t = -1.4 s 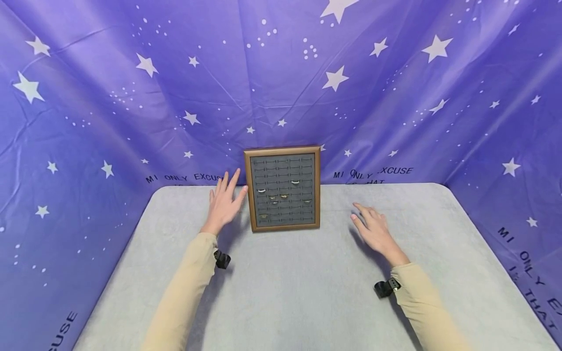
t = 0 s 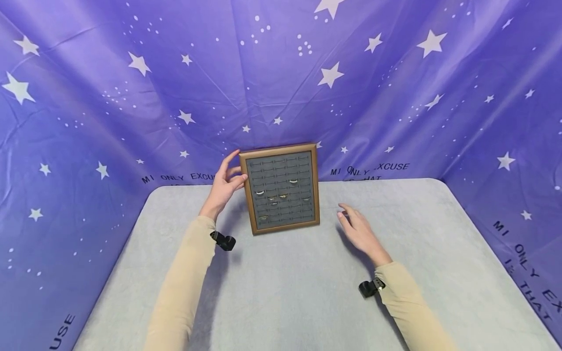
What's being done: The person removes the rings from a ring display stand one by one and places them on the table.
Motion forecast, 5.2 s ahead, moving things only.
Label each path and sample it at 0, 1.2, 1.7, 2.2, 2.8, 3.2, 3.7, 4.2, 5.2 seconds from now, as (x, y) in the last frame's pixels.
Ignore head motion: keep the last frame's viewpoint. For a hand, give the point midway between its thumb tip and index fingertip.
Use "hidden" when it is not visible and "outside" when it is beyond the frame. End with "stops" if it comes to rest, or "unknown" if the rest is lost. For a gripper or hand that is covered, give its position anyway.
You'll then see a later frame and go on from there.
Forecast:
silver ring: (293, 181) (293, 181) (292, 182) (293, 184) (294, 185) (298, 186) (305, 194) (314, 204) (337, 210)
right hand: (344, 208) (301, 183) (295, 183) (297, 185) (298, 186) (302, 187) (310, 197) (319, 207) (343, 212)

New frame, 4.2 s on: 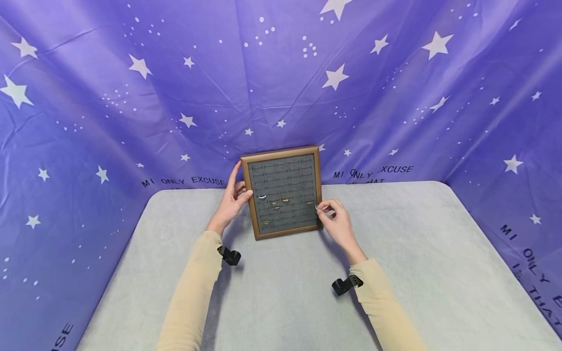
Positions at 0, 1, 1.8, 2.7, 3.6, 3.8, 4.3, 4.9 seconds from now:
silver ring: (318, 208) (342, 213) (354, 223) (357, 228) hidden hidden (358, 226) (358, 226)
right hand: (323, 211) (348, 216) (361, 225) (364, 230) (347, 221) (338, 218) (307, 209) (282, 202)

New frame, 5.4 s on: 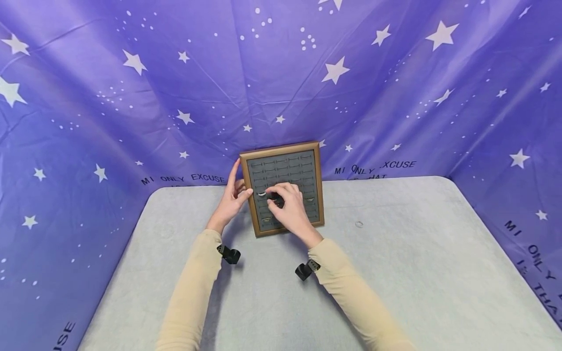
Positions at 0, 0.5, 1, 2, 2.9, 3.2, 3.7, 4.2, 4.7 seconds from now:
silver ring: (262, 194) (262, 194) (261, 197) (270, 197) (288, 201) (295, 203) (308, 204) (322, 206) (335, 208)
right hand: (270, 197) (264, 198) (263, 197) (275, 200) (292, 205) (300, 206) (314, 208) (327, 208) (340, 211)

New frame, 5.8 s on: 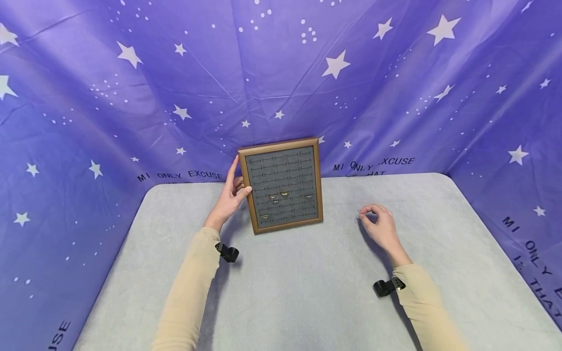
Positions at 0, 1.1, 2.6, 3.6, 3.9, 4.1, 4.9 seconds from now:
silver ring: (360, 214) (371, 220) stops
right hand: (367, 215) (378, 222) (341, 212) (309, 202) (296, 201) (288, 198) (275, 200)

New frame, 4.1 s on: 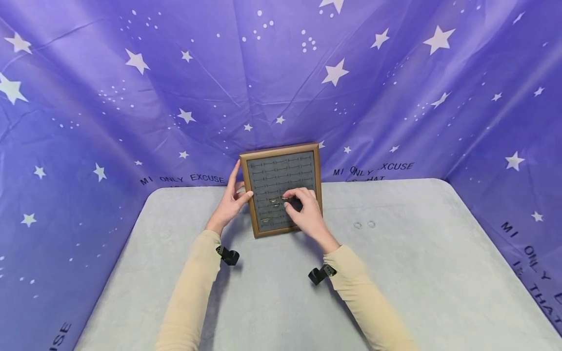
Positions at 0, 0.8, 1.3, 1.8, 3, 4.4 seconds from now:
thin gold ring: (273, 200) (273, 201) (274, 203) (277, 201) (309, 195) (350, 201)
right hand: (289, 201) (275, 203) (277, 204) (281, 201) (313, 197) (356, 204)

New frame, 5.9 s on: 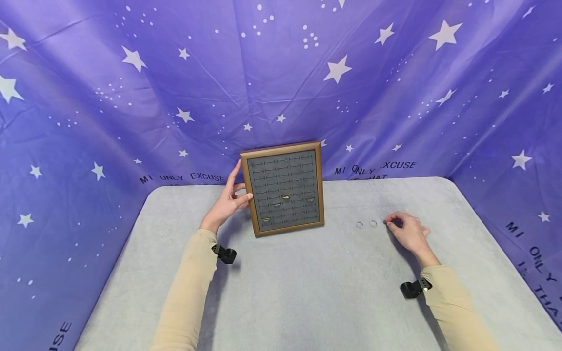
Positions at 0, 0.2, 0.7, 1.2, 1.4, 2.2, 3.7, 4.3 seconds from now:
right hand: (393, 222) (395, 224) (395, 222) (376, 217) (366, 215) (327, 206) (290, 201) (292, 205)

